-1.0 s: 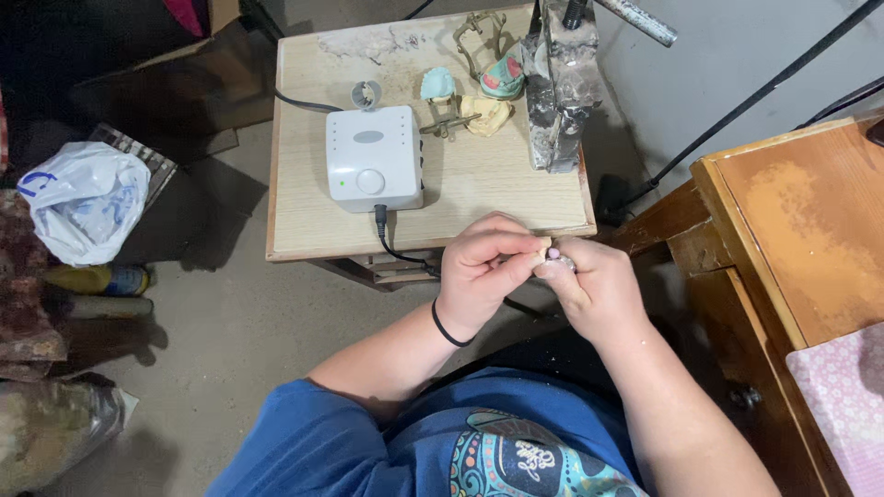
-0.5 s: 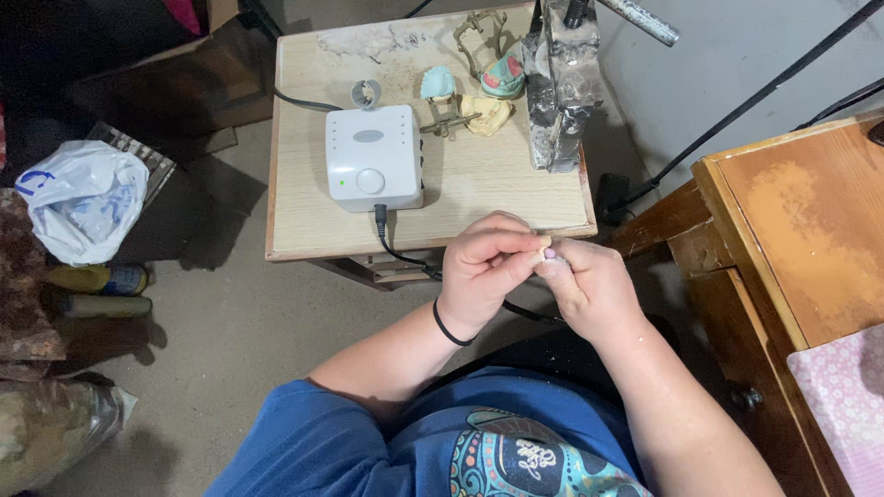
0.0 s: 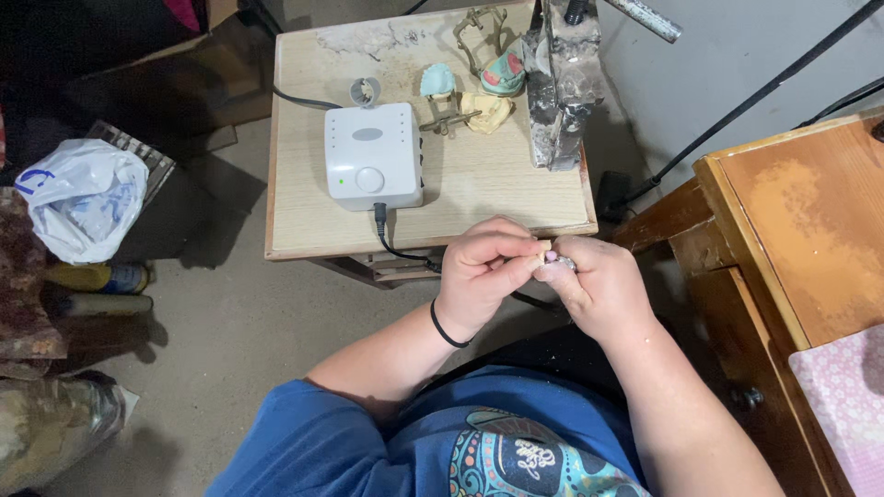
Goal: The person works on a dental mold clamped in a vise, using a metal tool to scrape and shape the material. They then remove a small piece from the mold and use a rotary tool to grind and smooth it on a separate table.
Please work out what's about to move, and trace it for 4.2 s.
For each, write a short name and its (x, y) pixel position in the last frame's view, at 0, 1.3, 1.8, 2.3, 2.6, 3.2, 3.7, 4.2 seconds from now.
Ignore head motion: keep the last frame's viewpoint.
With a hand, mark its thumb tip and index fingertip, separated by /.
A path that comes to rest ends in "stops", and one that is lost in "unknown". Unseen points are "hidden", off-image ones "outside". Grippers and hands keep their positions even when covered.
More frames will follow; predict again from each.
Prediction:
corded rotary handpiece with pink bur: (569, 265) (572, 263) (571, 262) (572, 265) (566, 265) (598, 263) (592, 250) (569, 272)
small ivory denture tooth piece: (543, 250) (542, 248) (545, 248) (545, 250) (546, 250) (550, 239) (553, 235) hidden
left hand: (543, 259)/(543, 244) (541, 254)/(542, 244) (544, 257)/(543, 243) (543, 258)/(545, 245) (545, 258)/(546, 244) (547, 249)/(549, 238) (548, 243)/(550, 230) (444, 178)/(438, 186)
right hand: (543, 258)/(553, 269) (538, 260)/(562, 268) (543, 260)/(556, 266) (542, 261)/(554, 270) (539, 259)/(548, 274) (553, 245)/(549, 257) (558, 233)/(549, 245) (536, 242)/(558, 237)

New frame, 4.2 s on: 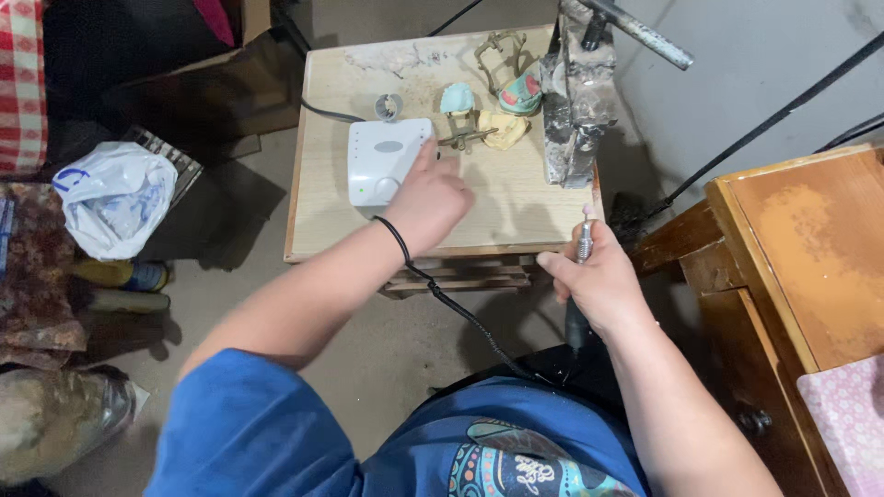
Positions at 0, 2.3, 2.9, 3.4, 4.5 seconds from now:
corded rotary handpiece with pink bur: (580, 287) (505, 197) stops
left hand: (461, 191)/(455, 198) (810, 269)/(810, 279) outside outside outside
right hand: (548, 257)/(570, 252) outside outside outside outside

